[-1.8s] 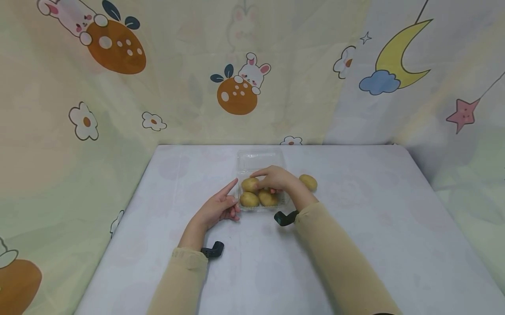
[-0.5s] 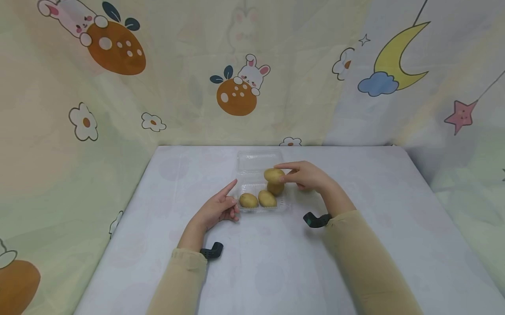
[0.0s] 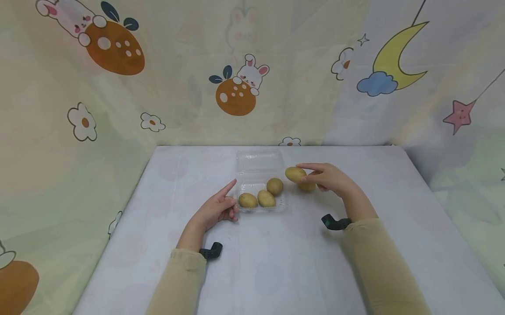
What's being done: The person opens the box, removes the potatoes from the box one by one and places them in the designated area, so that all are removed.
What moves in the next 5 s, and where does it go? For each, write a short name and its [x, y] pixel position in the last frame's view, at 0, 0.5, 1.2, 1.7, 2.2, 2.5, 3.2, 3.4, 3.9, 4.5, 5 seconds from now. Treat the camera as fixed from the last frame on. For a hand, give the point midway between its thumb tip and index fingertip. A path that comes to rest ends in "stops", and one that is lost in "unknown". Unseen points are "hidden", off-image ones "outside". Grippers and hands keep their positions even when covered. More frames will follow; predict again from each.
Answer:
yellow potato: [295, 174] [315, 176] [324, 180] stops
right hand: [301, 173] [322, 175] [331, 179] [330, 180] [328, 180] [328, 180] [329, 181] [329, 181] [329, 181] [330, 180] [331, 173]

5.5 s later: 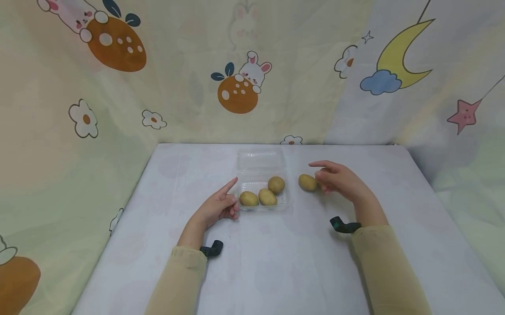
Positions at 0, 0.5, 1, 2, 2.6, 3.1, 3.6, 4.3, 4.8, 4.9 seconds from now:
round brownish-yellow potato: [249, 199] [249, 199] [249, 199] [247, 197] [248, 187] stops
right hand: [315, 171] [292, 175] [264, 187] [252, 190] [258, 175] [256, 182] [251, 186] stops

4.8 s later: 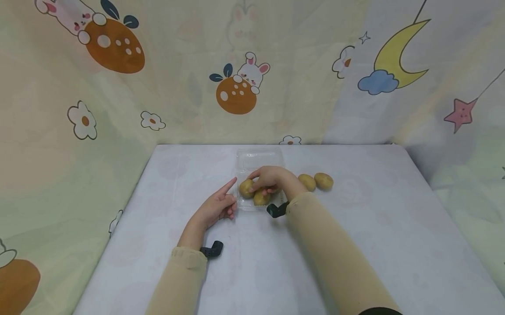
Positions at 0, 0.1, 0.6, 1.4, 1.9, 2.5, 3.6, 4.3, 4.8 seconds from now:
round brownish-yellow potato: [248, 189] [248, 188] [248, 188] [251, 183] [256, 179] [267, 176] [309, 185] [313, 197] [313, 199]
right hand: [249, 188] [249, 187] [249, 186] [252, 183] [257, 179] [270, 174] [313, 184] [317, 195] [318, 197]

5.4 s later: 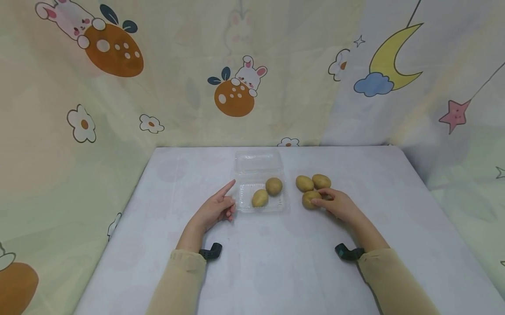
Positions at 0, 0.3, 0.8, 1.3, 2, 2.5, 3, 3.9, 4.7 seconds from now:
right hand: [317, 198] [317, 198] [319, 198] [319, 198] [322, 193] [322, 190] [312, 183] [264, 186] [252, 187]

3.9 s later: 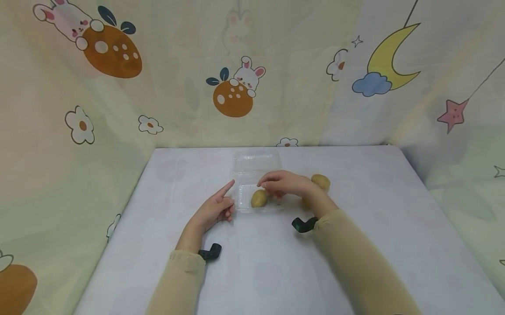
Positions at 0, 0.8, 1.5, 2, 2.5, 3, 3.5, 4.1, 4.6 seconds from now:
pale yellow oval potato: [259, 199] [259, 199] [253, 196] [252, 195] [247, 192] stops
right hand: [263, 186] [251, 188] [255, 188] [255, 189] [252, 188] [252, 181] [256, 179] [257, 183] [251, 190]

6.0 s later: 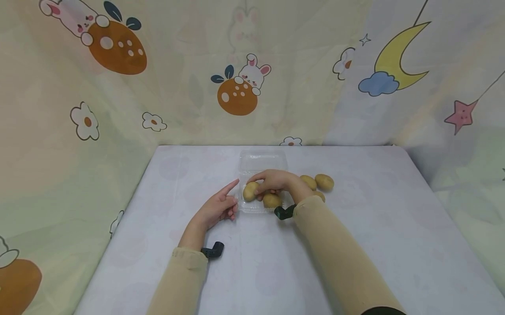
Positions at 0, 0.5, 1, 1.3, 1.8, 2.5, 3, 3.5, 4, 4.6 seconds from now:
pale yellow oval potato: [251, 191] [251, 191] [254, 181] [264, 178] [279, 175] [317, 180] [334, 187] [339, 194] [337, 197] [335, 198]
right hand: [252, 190] [251, 189] [256, 180] [266, 177] [282, 173] [321, 179] [340, 186] [344, 191] [342, 195] [339, 196]

